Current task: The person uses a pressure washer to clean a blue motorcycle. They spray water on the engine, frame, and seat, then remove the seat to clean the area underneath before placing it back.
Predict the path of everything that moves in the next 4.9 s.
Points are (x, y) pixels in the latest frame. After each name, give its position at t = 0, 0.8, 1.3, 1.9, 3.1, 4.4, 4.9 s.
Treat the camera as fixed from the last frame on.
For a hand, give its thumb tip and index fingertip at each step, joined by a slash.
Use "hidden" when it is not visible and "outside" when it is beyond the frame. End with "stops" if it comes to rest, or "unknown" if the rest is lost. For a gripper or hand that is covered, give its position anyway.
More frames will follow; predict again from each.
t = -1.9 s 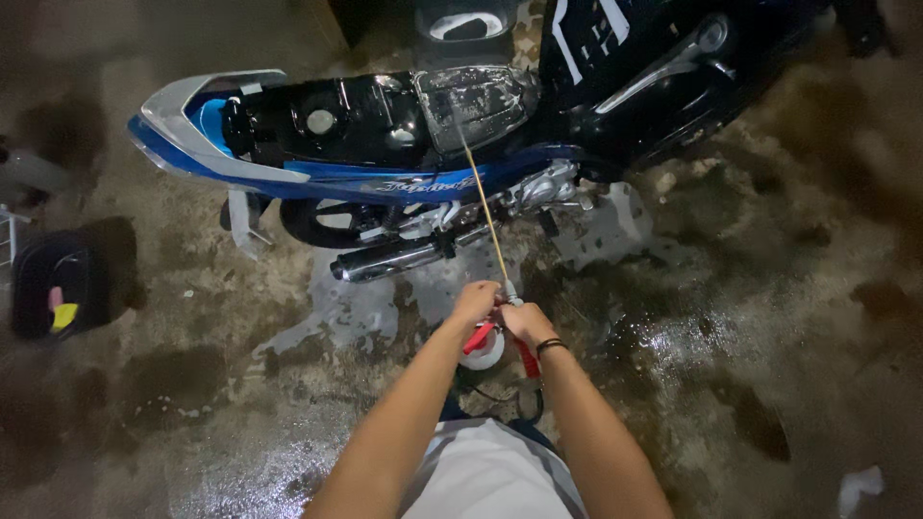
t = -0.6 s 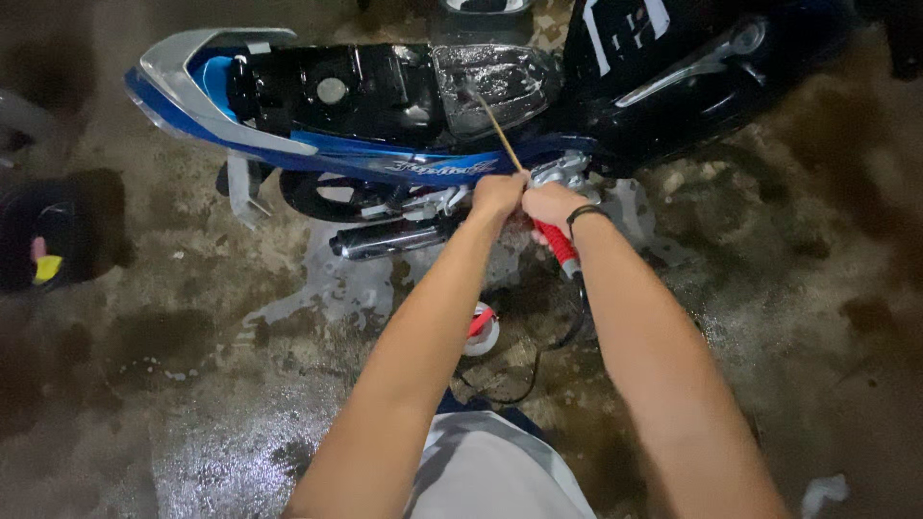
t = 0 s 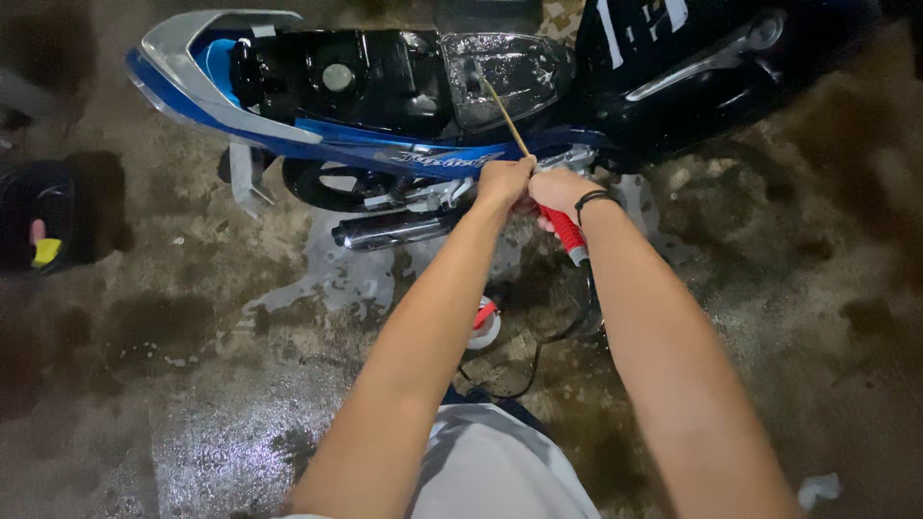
brass spray wand with red grip: (525, 153) (531, 153) (578, 157) (556, 181) (528, 165) (566, 159) (571, 157)
left hand: (533, 156)/(534, 179) (535, 157)/(535, 176) (583, 166)/(575, 181) (564, 190)/(557, 205) (532, 171)/(528, 188) (552, 184)/(544, 190) (557, 176)/(550, 183)
right hand: (534, 191)/(531, 201) (537, 193)/(534, 202) (577, 201)/(577, 214) (561, 221)/(556, 229) (532, 201)/(527, 213) (520, 203)/(509, 208) (533, 200)/(523, 206)

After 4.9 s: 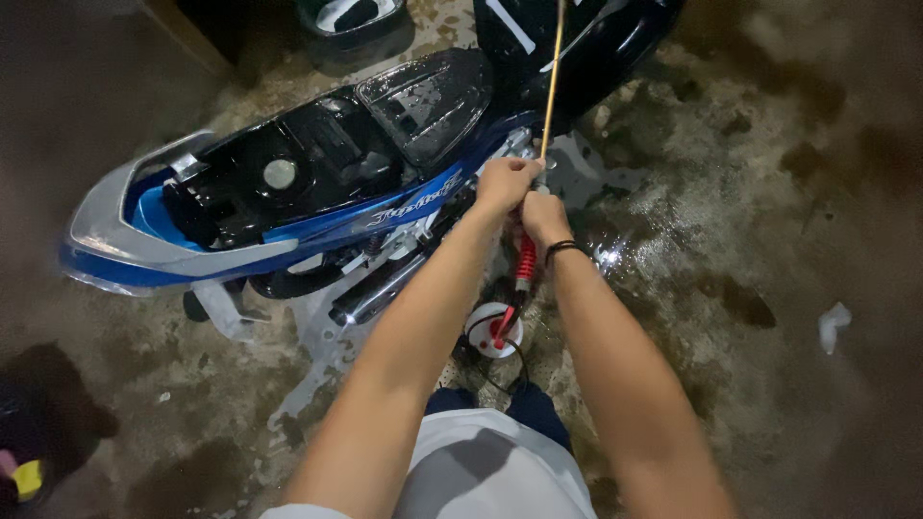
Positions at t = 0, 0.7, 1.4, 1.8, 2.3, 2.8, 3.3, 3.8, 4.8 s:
brass spray wand with red grip: (545, 138) (545, 127) (526, 126) (525, 128) (521, 137) (532, 148) (548, 149) (545, 153) (517, 184)
left hand: (542, 162)/(535, 171) (540, 148)/(536, 154) (522, 145)/(518, 154) (522, 152)/(516, 160) (521, 162)/(516, 173) (527, 172)/(522, 183) (536, 173)/(530, 178) (536, 172)/(529, 176) (518, 199)/(512, 207)
right hand: (528, 194)/(518, 203) (529, 183)/(524, 196) (514, 182)/(508, 192) (507, 181)/(500, 197) (505, 196)/(496, 209) (511, 206)/(501, 216) (518, 203)/(507, 213) (517, 201)/(507, 214) (505, 230)/(500, 237)

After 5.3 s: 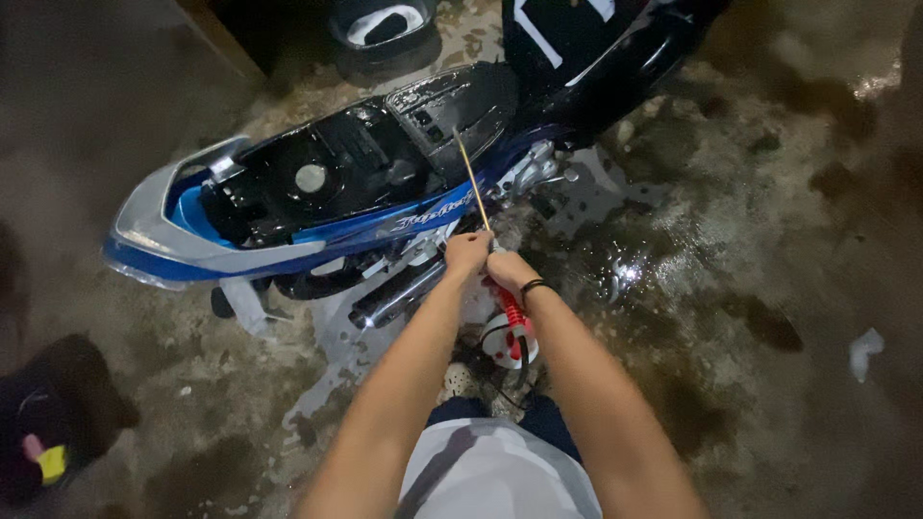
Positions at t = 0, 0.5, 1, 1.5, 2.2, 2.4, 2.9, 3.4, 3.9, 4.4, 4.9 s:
brass spray wand with red grip: (485, 222) (478, 229) (526, 230) (564, 231) (601, 229) (628, 221) (637, 234) (609, 277) (604, 290) (599, 301) (597, 320)
white pump sprayer tank with red handle: (508, 340) (508, 340) (508, 340) (508, 340) (508, 340) (508, 342) (509, 346) (511, 351) (512, 347) (518, 358) (539, 358)
left hand: (489, 233)/(484, 239) (480, 236)/(481, 249) (525, 240)/(522, 251) (562, 241)/(557, 252) (599, 241)/(589, 248) (626, 234)/(615, 239) (604, 250)/(594, 259) (531, 357)/(507, 341) (531, 359)/(516, 353) (534, 378)/(521, 372) (555, 385)/(541, 384)
right hand: (488, 261)/(480, 272) (483, 270)/(477, 284) (526, 280)/(524, 289) (570, 281)/(569, 291) (592, 273)/(587, 287) (610, 266)/(601, 278) (617, 276)/(611, 291) (596, 322)/(594, 332) (591, 327)/(590, 343) (588, 338)/(584, 352) (588, 349)/(581, 359)

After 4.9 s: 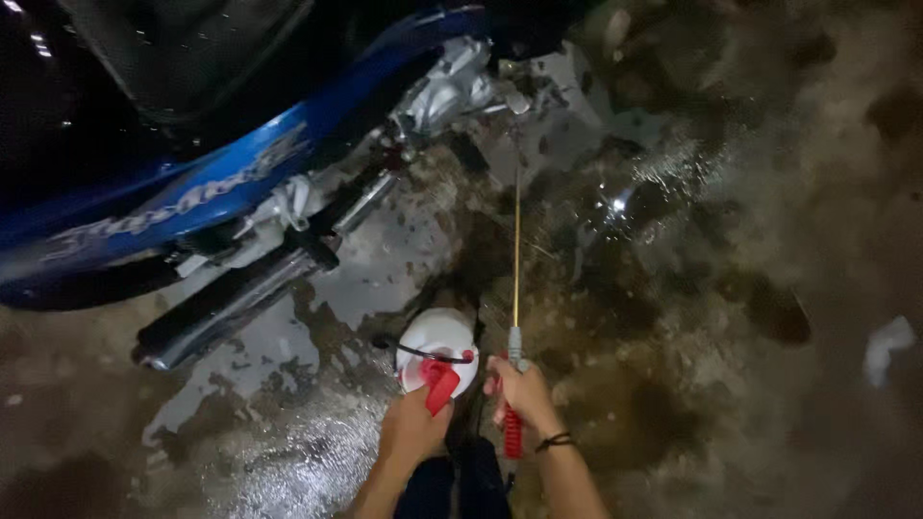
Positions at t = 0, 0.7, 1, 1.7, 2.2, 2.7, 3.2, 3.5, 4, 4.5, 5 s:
brass spray wand with red grip: (516, 307) (516, 298) (513, 287) (490, 291) (491, 291) (503, 185) (539, 113) (519, 59) (494, 34) outside (193, 200)
white pump sprayer tank with red handle: (437, 355) (447, 318) (446, 333) (449, 329) (447, 320) (437, 321) stops
black motorcycle seat: outside outside outside outside outside outside outside outside outside outside (53, 59)
left hand: (445, 401)/(431, 395) (470, 345)/(451, 336) (460, 359)/(441, 336) (455, 373)/(444, 372) (458, 323)/(453, 317) (421, 242)/(421, 243) (477, 5)/outside outside outside outside (172, 138)/(179, 140)
right hand: (496, 353)/(487, 364) (502, 350)/(492, 356) (493, 334)/(489, 353) (478, 340)/(479, 351) (475, 334)/(474, 347) (466, 273)/(469, 278) (475, 221)/(474, 232) (447, 204)/(447, 222) (429, 180)/(437, 207) (369, 176)/(375, 187) (260, 301)/(273, 308)

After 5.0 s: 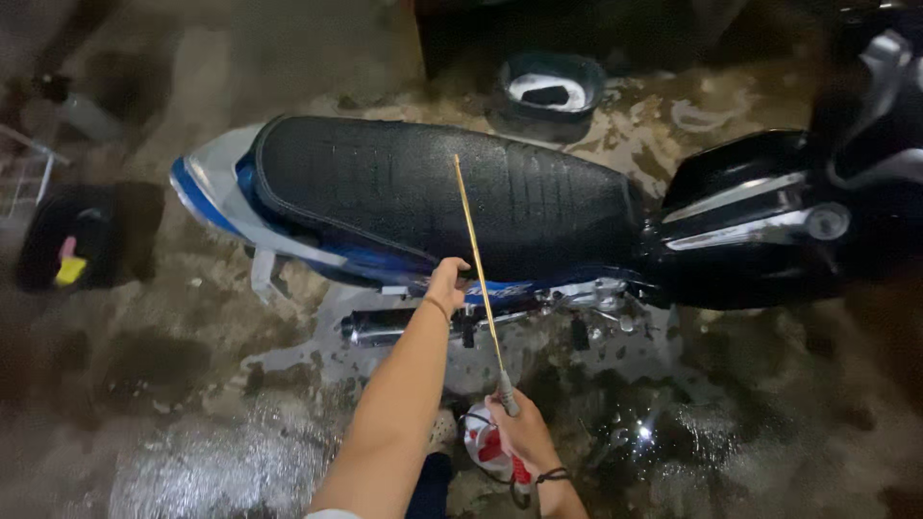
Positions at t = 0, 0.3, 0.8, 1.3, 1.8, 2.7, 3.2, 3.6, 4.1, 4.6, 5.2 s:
brass spray wand with red grip: (492, 329) (494, 326) (498, 325) (673, 377) (716, 402) (743, 409) (756, 411) (755, 403) (725, 359) (716, 354) (700, 360)
black motorcycle seat: (447, 195) (446, 203) (449, 195) (472, 231) stops
left hand: (466, 260)/(467, 261) (458, 264)/(458, 269) (418, 240)/(403, 201) (604, 380)/(607, 379) (641, 427)/(649, 440) (661, 437)/(664, 441) (670, 442)/(676, 446) (665, 437)/(674, 437) (646, 408)/(656, 416) (636, 399)/(644, 408) (630, 400)/(636, 413)
right hand: (491, 400)/(491, 406) (492, 395)/(493, 401) (490, 387)/(492, 394) (624, 392)/(609, 399) (657, 414)/(657, 435) (673, 423)/(664, 439) (684, 422)/(675, 436) (683, 422)/(670, 433) (660, 387)/(658, 396) (652, 385)/(649, 391) (644, 386)/(637, 391)

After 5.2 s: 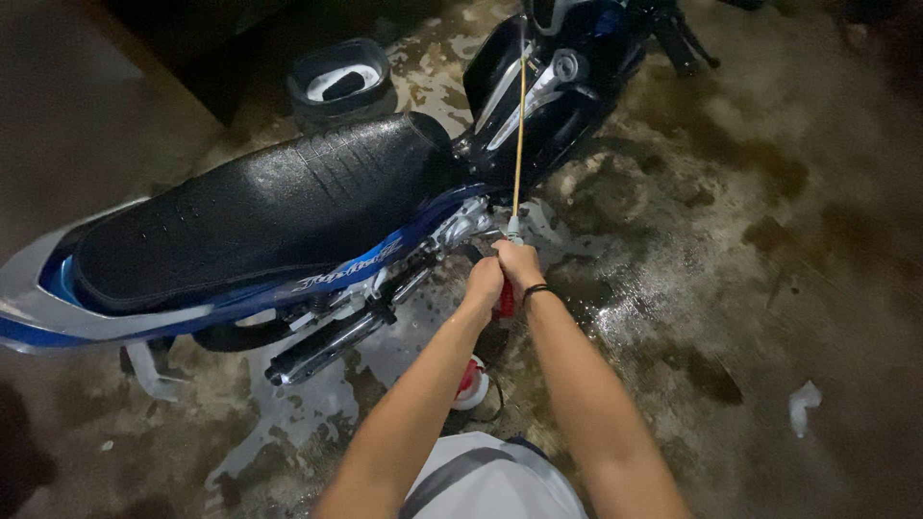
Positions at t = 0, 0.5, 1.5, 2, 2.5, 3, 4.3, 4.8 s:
brass spray wand with red grip: (516, 196) (515, 199) (508, 215) (494, 236) (489, 258) (521, 243) (572, 214) (579, 207)
left hand: (494, 260)/(507, 267) (494, 262)/(507, 271) (494, 272)/(506, 281) (485, 289)/(497, 296) (480, 308)/(491, 314) (501, 294)/(510, 306) (539, 273)/(548, 281) (540, 264)/(546, 267)
right hand: (496, 243)/(499, 252) (495, 245)/(497, 255) (490, 260)/(489, 268) (477, 277)/(478, 285) (476, 298)/(477, 305) (498, 281)/(496, 289) (538, 259)/(543, 271) (544, 250)/(547, 264)

